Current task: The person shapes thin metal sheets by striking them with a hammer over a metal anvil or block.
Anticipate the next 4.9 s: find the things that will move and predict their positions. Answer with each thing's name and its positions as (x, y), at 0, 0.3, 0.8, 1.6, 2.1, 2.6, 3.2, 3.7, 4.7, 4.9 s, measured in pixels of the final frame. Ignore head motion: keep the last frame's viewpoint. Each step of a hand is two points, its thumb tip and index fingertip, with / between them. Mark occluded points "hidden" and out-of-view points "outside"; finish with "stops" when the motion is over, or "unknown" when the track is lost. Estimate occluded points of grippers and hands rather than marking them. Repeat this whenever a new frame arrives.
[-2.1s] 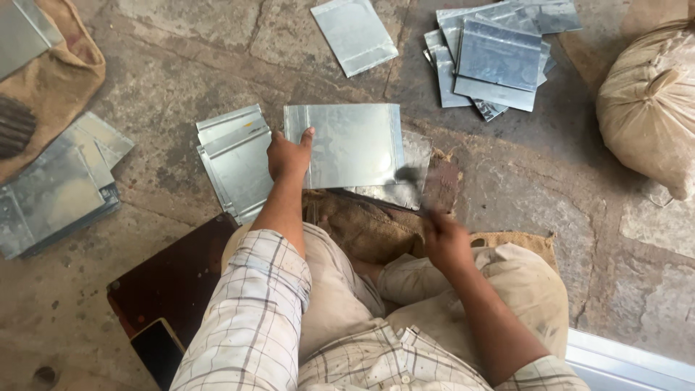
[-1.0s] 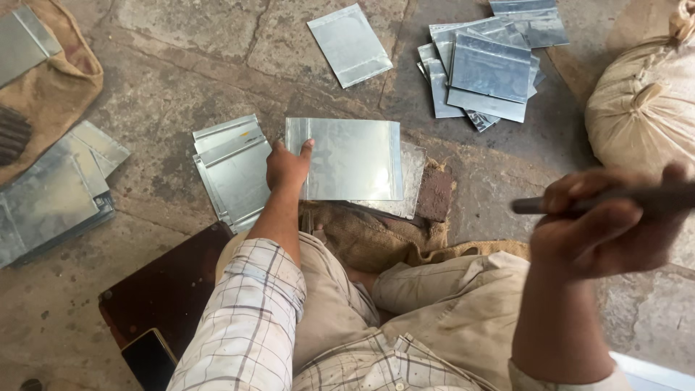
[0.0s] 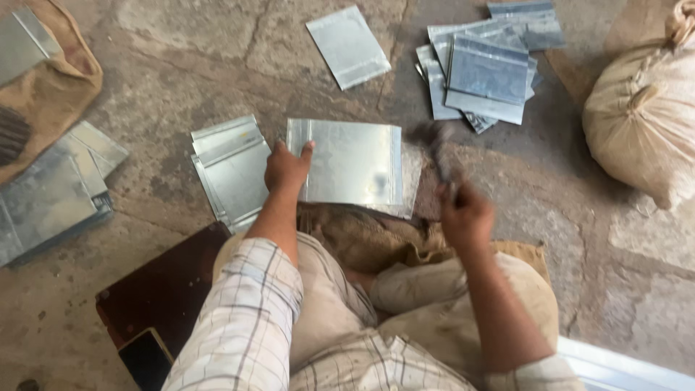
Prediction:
ball-peen hammer: (441, 163) (652, 203) (570, 105) (615, 183) (491, 126) (425, 167) (423, 163) (425, 160) (423, 211) (423, 212)
creased galvanized metal sheet: (344, 162) (347, 166) (350, 171) (343, 176) (341, 177) (342, 177) (342, 178) (343, 179) (319, 141) (323, 139)
left hand: (314, 143)/(284, 145) (317, 145)/(288, 150) (318, 148)/(290, 151) (314, 153)/(287, 154) (313, 154)/(280, 143) (314, 154)/(280, 143) (315, 155)/(281, 145) (316, 155)/(283, 143) (279, 151)/(288, 171) (275, 146)/(285, 165)
right hand: (443, 189)/(444, 186) (601, 226)/(618, 188) (553, 155)/(553, 140) (554, 208)/(554, 178) (492, 166)/(497, 147) (432, 191)/(439, 177) (427, 185)/(436, 172) (424, 177)/(431, 165) (405, 210)/(413, 213) (407, 212)/(416, 212)

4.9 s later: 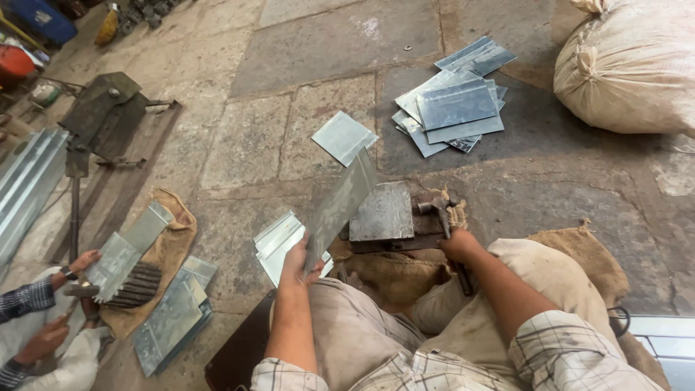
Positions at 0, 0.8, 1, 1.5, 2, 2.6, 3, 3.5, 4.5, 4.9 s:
ball-peen hammer: (448, 234) (433, 226) (430, 226) (410, 176) (381, 200) (376, 183) (438, 229) (438, 230) (455, 243) (443, 234)
creased galvanized metal sheet: (342, 206) (370, 219) (374, 218) (373, 219) (376, 220) (375, 221) (366, 214) (337, 126) stops
creased galvanized metal sheet: (282, 258) (282, 258) (282, 258) (282, 258) (282, 258) (282, 258) (282, 258) (282, 258) (296, 265) (290, 237)
left hand: (304, 223)/(318, 235) (324, 234)/(317, 211) (329, 214)/(319, 226) (339, 216)/(322, 230) (342, 218)/(324, 229) (341, 219)/(325, 232) (316, 205)/(326, 212) (332, 202)/(327, 208) (340, 258)/(337, 252) (292, 230)/(291, 219)
right hand: (433, 238)/(444, 236) (440, 229)/(444, 235) (442, 225)/(443, 228) (460, 198)/(462, 198) (436, 218)/(435, 205) (424, 203)/(424, 183) (452, 231)/(457, 237) (457, 238)/(467, 245) (478, 255)/(493, 264) (457, 245)/(470, 252)

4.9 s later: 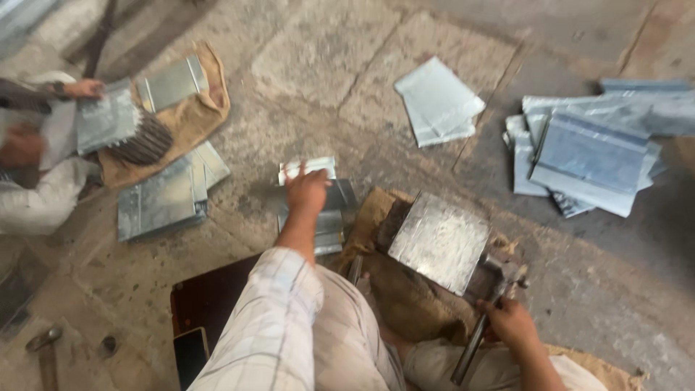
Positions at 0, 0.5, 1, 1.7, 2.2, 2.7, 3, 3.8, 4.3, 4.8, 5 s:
ball-peen hammer: (489, 313) (485, 298) (477, 304) (474, 307) (473, 321) stops
creased galvanized metal sheet: (320, 198) (378, 191) (426, 253) (447, 224) (446, 270) (450, 279) (459, 309) (401, 230) (406, 229) (405, 229) (402, 223)
left hand: (325, 181)/(329, 168) (359, 163)/(362, 158) (431, 220)/(448, 214) (392, 137)/(394, 120) (413, 150)/(413, 142) (396, 191)/(368, 172) (437, 230)/(413, 201) (371, 194)/(352, 192) stops
right hand: (479, 299)/(485, 312) (470, 276)/(475, 293) (458, 274)/(463, 293) (462, 277)/(472, 274) (490, 282)/(463, 262) (506, 298)/(496, 286) (527, 303)/(517, 290) (530, 320)/(525, 319) outside outside (514, 310)/(524, 305)

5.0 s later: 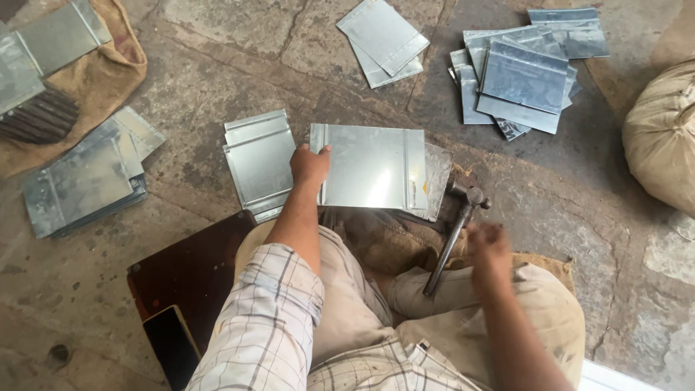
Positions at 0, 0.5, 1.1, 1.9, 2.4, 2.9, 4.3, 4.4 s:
ball-peen hammer: (454, 235) (470, 236) (634, 314) (436, 226) (642, 305) (670, 219) outside (679, 285)
left hand: (329, 145)/(306, 146) (336, 145)/(310, 146) (336, 146)/(313, 149) (336, 143)/(313, 147) (335, 144)/(312, 147) (337, 143)/(315, 146) (339, 144)/(319, 149) (339, 144)/(320, 150)
right hand: (475, 227)/(482, 222) (459, 234)/(457, 232) (557, 261)/(565, 252) (445, 251)/(448, 242) (591, 254)/(582, 251) (580, 208)/(576, 216) (648, 221)/(646, 225) (625, 238)/(649, 234)

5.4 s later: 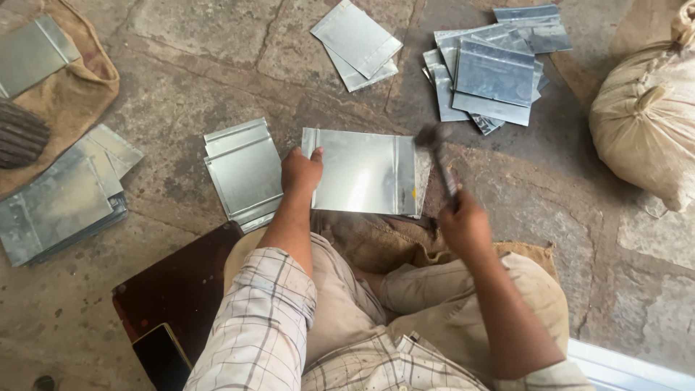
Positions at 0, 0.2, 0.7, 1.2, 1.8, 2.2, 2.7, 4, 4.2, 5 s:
ball-peen hammer: (444, 172) (645, 178) (438, 166) (467, 189) (641, 252) (519, 118) (426, 173) (443, 189) (451, 225) (445, 221)
creased galvanized metal sheet: (358, 172) (359, 174) (356, 176) (358, 176) (357, 178) (356, 180) (356, 179) (352, 179) (352, 177) (374, 158)
left hand: (321, 148)/(303, 154) (322, 150)/(303, 154) (320, 150)/(300, 151) (321, 151)/(303, 156) (322, 152)/(302, 153) (322, 151)/(301, 151) (321, 151)/(300, 151) (319, 150)/(307, 155) (317, 145)/(308, 154) (336, 170)/(350, 160)
right hand: (450, 209)/(452, 205) (586, 173)/(583, 178) (446, 203)/(449, 203) (459, 208)/(460, 206) (574, 188)/(568, 187) (499, 165)/(501, 169) (435, 202)/(438, 196) (437, 209)/(441, 207) (437, 230)/(438, 234) (427, 225)/(429, 226)

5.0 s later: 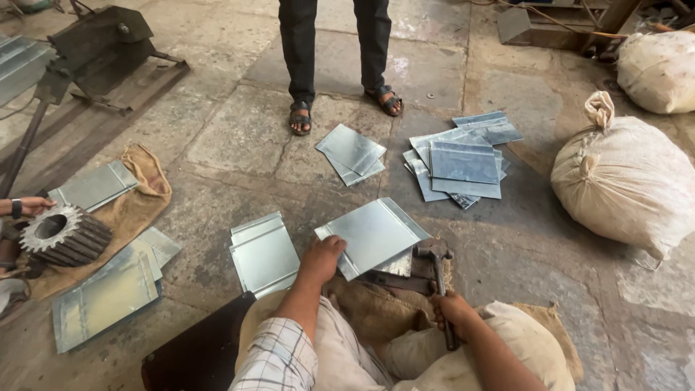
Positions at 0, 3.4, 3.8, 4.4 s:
ball-peen hammer: (442, 288) (421, 290) (421, 290) (431, 291)
right hand: (427, 293)/(428, 294) (408, 303)/(415, 300) (408, 304)/(412, 310) (417, 287)/(419, 290)

